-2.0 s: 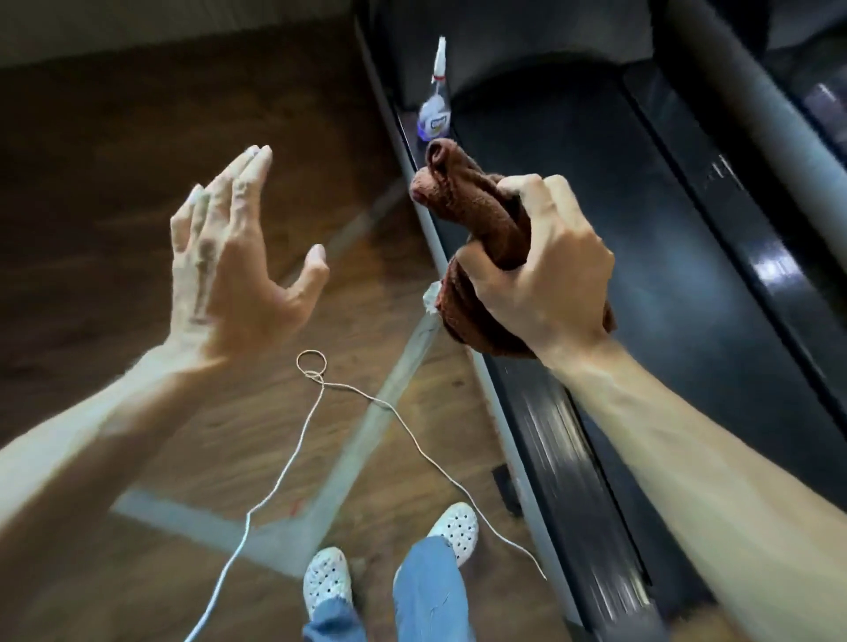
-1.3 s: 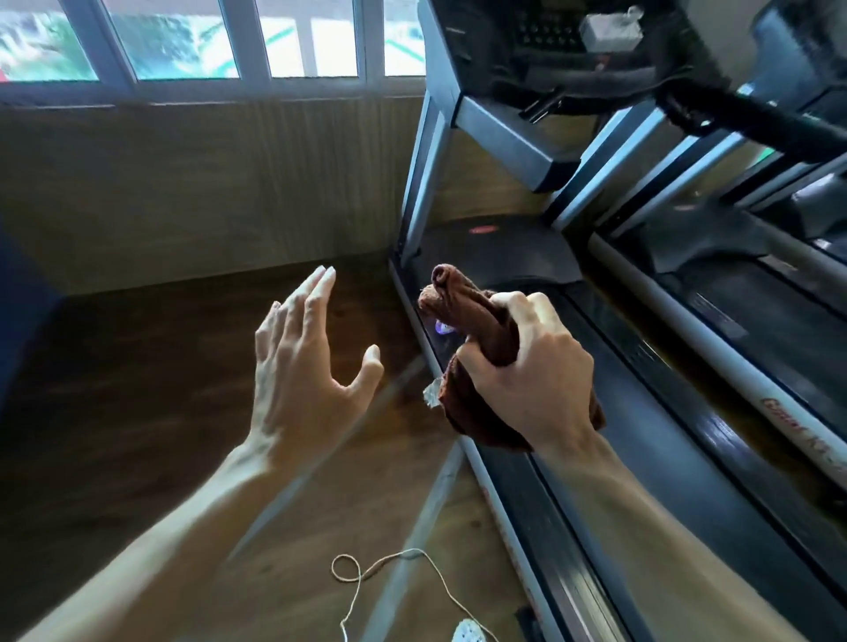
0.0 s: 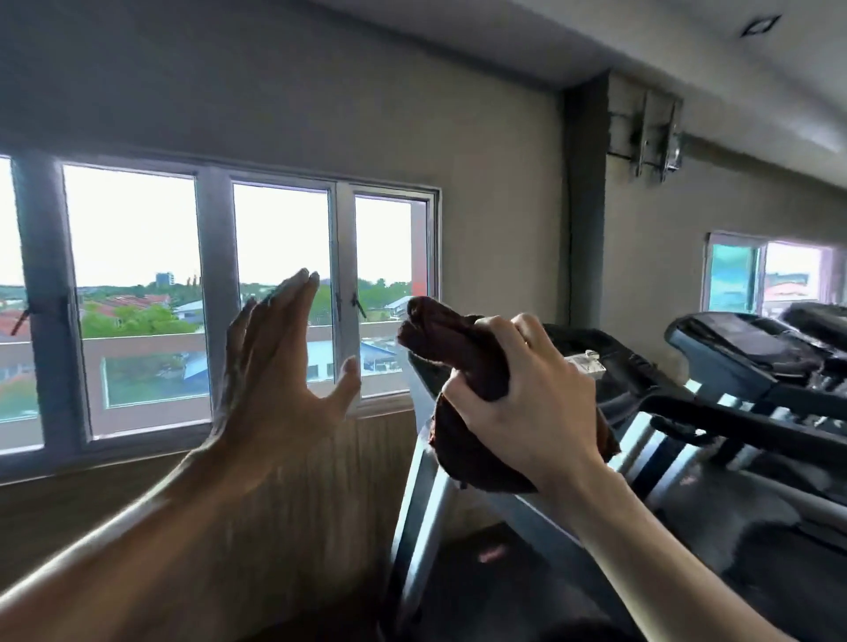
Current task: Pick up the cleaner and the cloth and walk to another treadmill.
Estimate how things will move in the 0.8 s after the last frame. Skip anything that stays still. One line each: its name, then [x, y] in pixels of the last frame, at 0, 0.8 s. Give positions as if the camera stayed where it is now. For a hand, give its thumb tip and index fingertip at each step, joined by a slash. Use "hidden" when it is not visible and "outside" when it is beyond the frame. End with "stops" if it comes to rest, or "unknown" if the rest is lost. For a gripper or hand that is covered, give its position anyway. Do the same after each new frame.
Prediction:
brown cloth: [487, 397] [411, 529]
left hand: [354, 358]/[313, 276] [335, 509]/[330, 471]
right hand: [453, 374]/[470, 328] [396, 514]/[412, 498]

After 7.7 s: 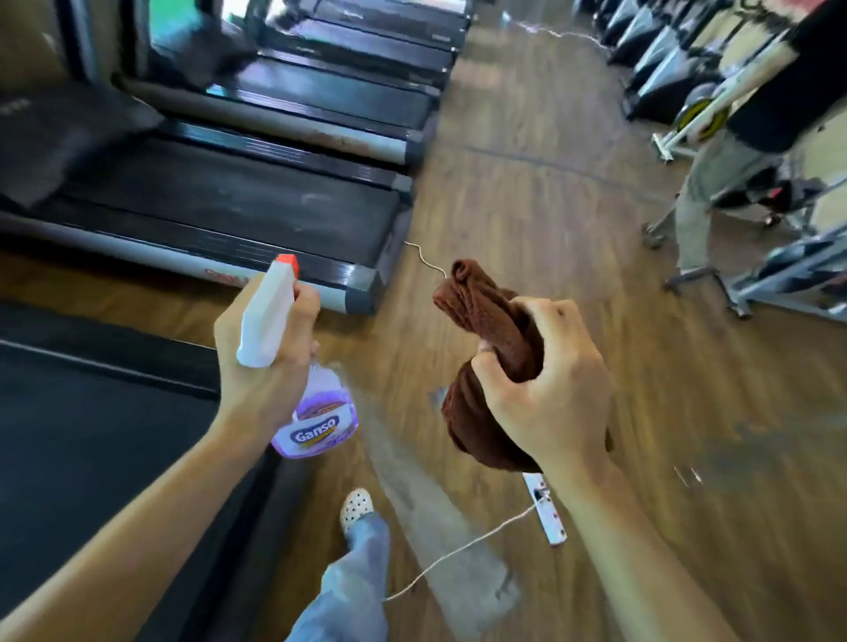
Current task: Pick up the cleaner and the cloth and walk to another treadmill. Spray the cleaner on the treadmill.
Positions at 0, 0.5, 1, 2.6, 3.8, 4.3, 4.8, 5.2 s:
brown cloth: [506, 368] [431, 144] [379, 55] [267, 85] [185, 165] [151, 159] [99, 159] [83, 160]
purple Ganso spray bottle: hidden [307, 205] [289, 127] [238, 141] hidden [74, 175] [34, 185] [41, 184]
right hand: [489, 343]/[509, 310] [417, 127]/[429, 113] [367, 40]/[370, 33] [263, 79]/[277, 79] [177, 159]/[184, 156] [142, 153]/[150, 150] [89, 152]/[96, 148] [72, 152]/[79, 148]

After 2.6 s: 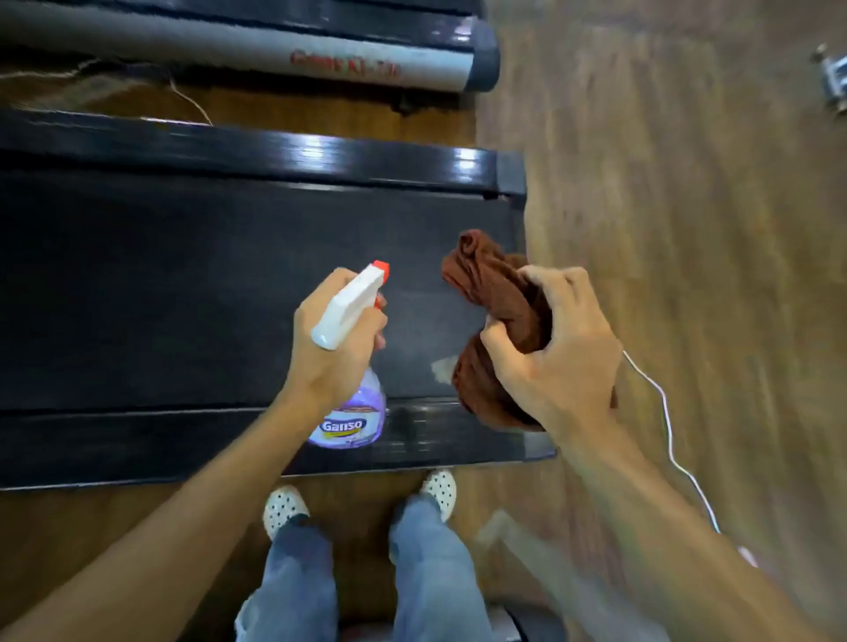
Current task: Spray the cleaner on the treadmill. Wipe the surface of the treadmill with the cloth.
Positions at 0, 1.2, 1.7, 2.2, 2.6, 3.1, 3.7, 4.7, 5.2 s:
brown cloth: [510, 331] [144, 304] [61, 314] outside outside outside outside [117, 365] [114, 365]
purple Ganso spray bottle: [348, 375] hidden outside outside outside outside outside stops
right hand: [493, 315]/[514, 273] [124, 300]/[132, 282] [33, 309]/[44, 291] outside outside outside outside [99, 359]/[124, 332] [79, 367]/[81, 335]

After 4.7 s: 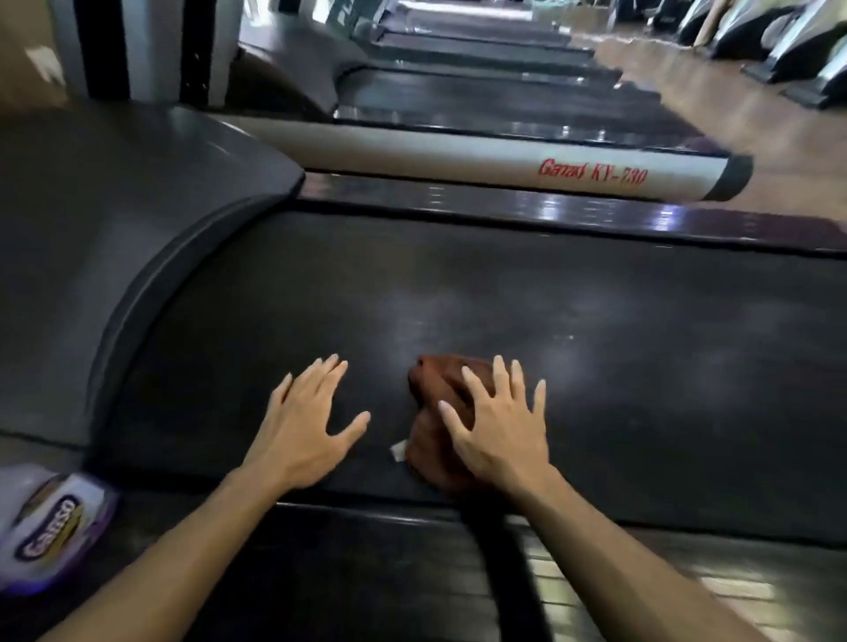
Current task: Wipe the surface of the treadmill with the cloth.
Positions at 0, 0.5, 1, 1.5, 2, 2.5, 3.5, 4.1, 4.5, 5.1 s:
brown cloth: [453, 421] [436, 425] [462, 441] [471, 423] [492, 404] [475, 386] [457, 418] [475, 438] [422, 439] [469, 431]
left hand: [366, 410]/[344, 353] [328, 416]/[319, 372] [328, 416]/[319, 374] [328, 415]/[318, 373] [328, 416]/[318, 374] [329, 415]/[320, 373] [329, 415]/[319, 374] [329, 415]/[319, 371] [324, 416]/[319, 372] [313, 413]/[319, 373]
right hand: [442, 401]/[464, 367] [386, 421]/[394, 371] [407, 438]/[425, 385] [418, 410]/[447, 366] [435, 384]/[477, 352] [418, 371]/[454, 340] [398, 414]/[424, 366] [414, 432]/[441, 381] [357, 442]/[376, 387] [408, 425]/[434, 376]

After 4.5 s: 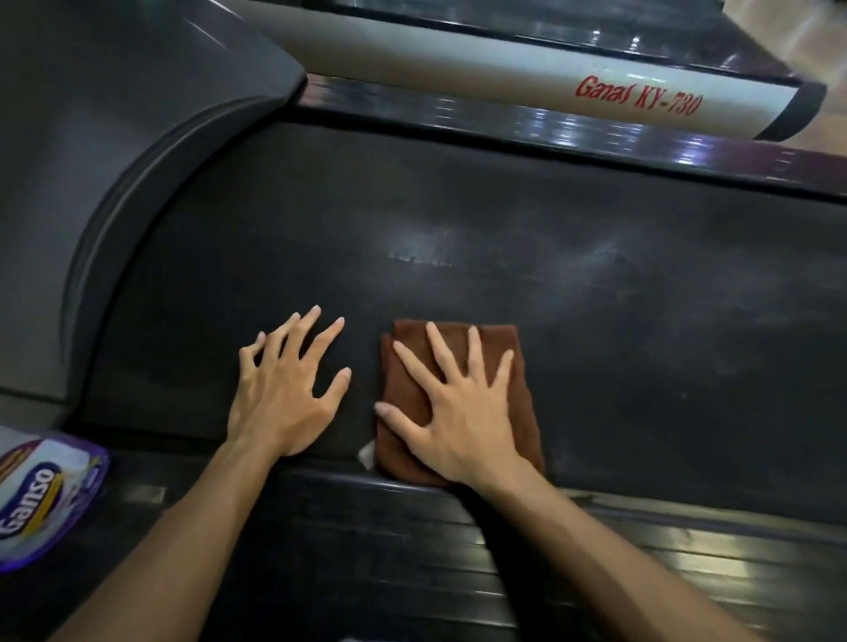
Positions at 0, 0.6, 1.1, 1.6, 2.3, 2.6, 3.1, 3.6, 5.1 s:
brown cloth: [457, 401] [508, 393] [525, 397] [512, 395] [479, 325] [499, 386] [478, 397] [487, 401] [459, 399]
right hand: [383, 402]/[402, 339] [439, 385]/[468, 329] [455, 386]/[489, 334] [442, 388]/[468, 333] [415, 307]/[450, 273] [432, 374]/[461, 322] [410, 391]/[435, 334] [418, 399]/[438, 340] [390, 398]/[407, 339]

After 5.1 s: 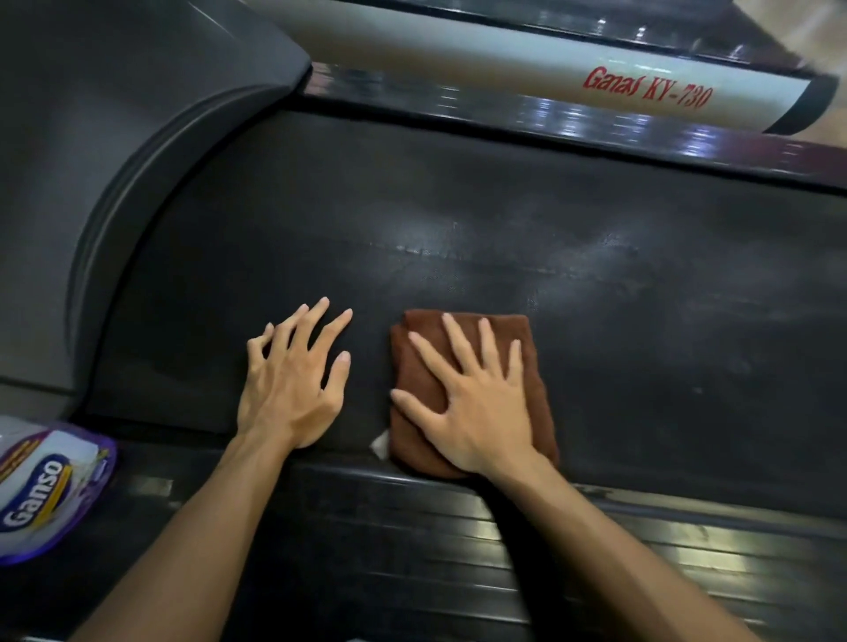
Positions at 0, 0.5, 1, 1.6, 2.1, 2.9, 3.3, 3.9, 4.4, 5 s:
brown cloth: [470, 392] [400, 356] [282, 310] [253, 346] [217, 356] [377, 368] [198, 318] [212, 307] [378, 304] [351, 268]
left hand: [340, 354]/[342, 312] [351, 332]/[342, 296] [331, 308]/[316, 269] [315, 339]/[283, 297] [283, 337]/[230, 309] [440, 373]/[404, 319] [258, 304]/[205, 274] [281, 289]/[226, 265] [427, 326]/[421, 275] [401, 281]/[376, 239]
right hand: [400, 391]/[417, 331] [388, 308]/[394, 268] [472, 339]/[482, 298] stops

